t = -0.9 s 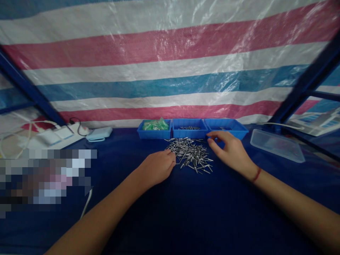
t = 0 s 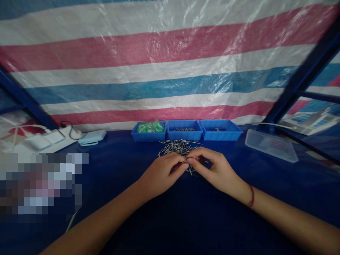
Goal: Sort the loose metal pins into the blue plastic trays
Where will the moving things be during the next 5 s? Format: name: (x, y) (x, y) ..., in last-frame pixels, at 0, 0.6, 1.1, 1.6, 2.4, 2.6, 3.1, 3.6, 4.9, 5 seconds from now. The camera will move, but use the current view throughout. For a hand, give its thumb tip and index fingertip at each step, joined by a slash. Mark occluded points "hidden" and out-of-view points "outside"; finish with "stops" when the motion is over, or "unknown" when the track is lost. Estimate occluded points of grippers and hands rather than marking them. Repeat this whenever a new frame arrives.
thin metal pin: (185, 161) (185, 166) (185, 165) (188, 160) (221, 129) hidden hidden hidden hidden hidden
left hand: (188, 164)/(186, 170) (189, 173)/(185, 177) (188, 170)/(185, 174) (188, 163)/(189, 165) (183, 160)/(184, 154) (181, 168)/(178, 167) (176, 164)/(174, 167) (177, 159)/(176, 163) (184, 159)/(184, 158) (186, 161)/(184, 158)
right hand: (189, 160)/(187, 162) (188, 164)/(185, 165) (189, 165)/(186, 164) (192, 160)/(189, 161) (226, 124)/(223, 131) (219, 130)/(216, 135) (203, 140)/(202, 149) (197, 151)/(197, 158) (191, 159)/(187, 159) (189, 160)/(184, 161)

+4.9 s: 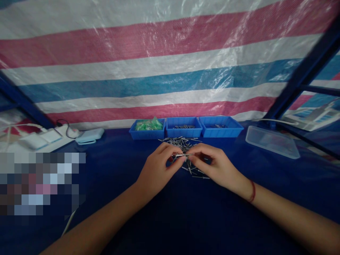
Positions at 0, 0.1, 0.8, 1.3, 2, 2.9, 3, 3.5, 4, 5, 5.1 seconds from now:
thin metal pin: (182, 155) (184, 156) (219, 124) hidden hidden hidden hidden hidden hidden hidden hidden
thin metal pin: hidden hidden (201, 190) (186, 160) (186, 156) (187, 152) (187, 153) hidden hidden hidden hidden
left hand: (183, 158)/(183, 156) (185, 159)/(183, 156) (196, 185)/(198, 179) (184, 161)/(185, 164) (184, 155)/(185, 154) (182, 155)/(185, 156) (181, 154)/(183, 151) (189, 171)/(189, 162) (185, 161)/(184, 162) (184, 157)/(186, 156) (184, 157)/(186, 155)
right hand: (190, 157)/(186, 157) (188, 159)/(183, 159) (220, 121)/(216, 131) (200, 140)/(198, 147) (186, 160)/(186, 170) (191, 156)/(189, 155) (192, 156)/(191, 159) (213, 128)/(211, 127) (196, 149)/(190, 149) (190, 154)/(189, 154) (190, 154)/(188, 155)

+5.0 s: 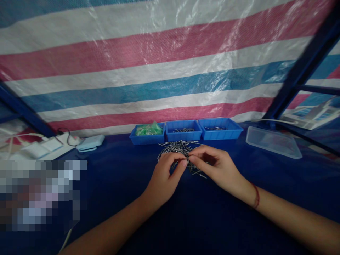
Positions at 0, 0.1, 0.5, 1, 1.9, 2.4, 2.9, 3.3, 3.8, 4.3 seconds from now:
thin metal pin: (187, 158) (187, 158) (182, 158) (211, 121) hidden hidden hidden hidden hidden hidden
left hand: (184, 161)/(186, 160) (184, 162)/(186, 160) (182, 160)/(183, 158) (183, 161)/(187, 155) (186, 164)/(188, 165) (187, 163)/(188, 158) (184, 160)/(186, 159) (184, 160)/(186, 159) (174, 155)/(178, 154) (159, 148)/(161, 143)
right hand: (190, 159)/(189, 158) (190, 159)/(189, 159) (191, 158)/(187, 157) (213, 128)/(211, 133) (196, 148)/(201, 159) (187, 164)/(191, 175) (188, 164)/(187, 171) (192, 160)/(194, 160) (216, 126)/(218, 124) (198, 148)/(194, 145)

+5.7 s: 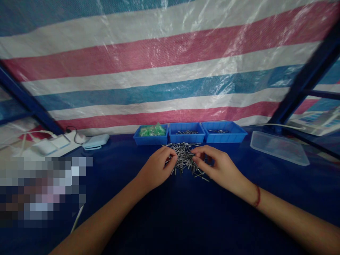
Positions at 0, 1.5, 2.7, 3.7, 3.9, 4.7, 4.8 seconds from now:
thin metal pin: hidden hidden hidden (191, 159) (192, 161) (215, 131) hidden
left hand: (176, 156)/(177, 158) (186, 162)/(186, 161) (175, 167)/(176, 167) (188, 158)/(193, 163) (193, 165)/(194, 163) (186, 161)/(187, 154) (184, 163)/(186, 155)
right hand: (195, 157)/(191, 154) (191, 163)/(190, 166) (202, 152)/(201, 157) (196, 160)/(196, 162) (196, 162)/(194, 164) (222, 129)/(221, 130) (222, 130)/(222, 129)

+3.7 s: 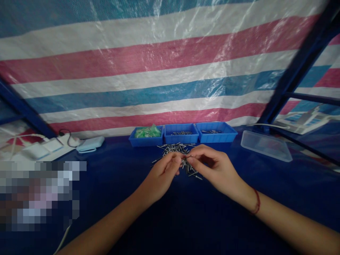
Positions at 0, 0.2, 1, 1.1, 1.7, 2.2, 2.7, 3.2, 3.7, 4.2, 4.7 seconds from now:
thin metal pin: (184, 158) (185, 160) (207, 131) hidden hidden hidden hidden hidden hidden hidden hidden
thin metal pin: hidden hidden hidden hidden hidden hidden (182, 164) (182, 164) (180, 159) (197, 132) hidden
left hand: (181, 158)/(187, 162) (186, 164)/(187, 162) (180, 161)/(181, 154) (178, 162)/(180, 155) (177, 174)/(172, 172) (174, 163)/(174, 164) (186, 169)/(185, 168) (187, 168)/(188, 169) (181, 162)/(181, 161) (178, 161)/(178, 153) (173, 165)/(175, 162)
right hand: (188, 159)/(188, 161) (188, 161)/(187, 162) (214, 129)/(214, 131) (214, 130)/(215, 129) (189, 159)/(182, 155) (185, 161)/(180, 158) (184, 163)/(182, 163) (186, 164)/(183, 163) (188, 160)/(185, 159) (201, 140)/(199, 144) (211, 135)/(211, 131)

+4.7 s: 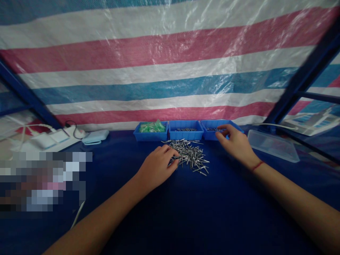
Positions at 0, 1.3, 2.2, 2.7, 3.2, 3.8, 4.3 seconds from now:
left hand: (177, 160)/(179, 157) (183, 153)/(184, 155) (187, 158)/(189, 157) (185, 155)/(184, 151) (175, 147)/(173, 138) (180, 157)/(178, 153) (181, 155)/(182, 157)
right hand: (217, 133)/(216, 128) (191, 156)/(189, 154) (193, 156)/(191, 156) (189, 157)/(188, 161) (232, 128)/(231, 128) (201, 146)/(198, 141) (192, 158)/(187, 155)

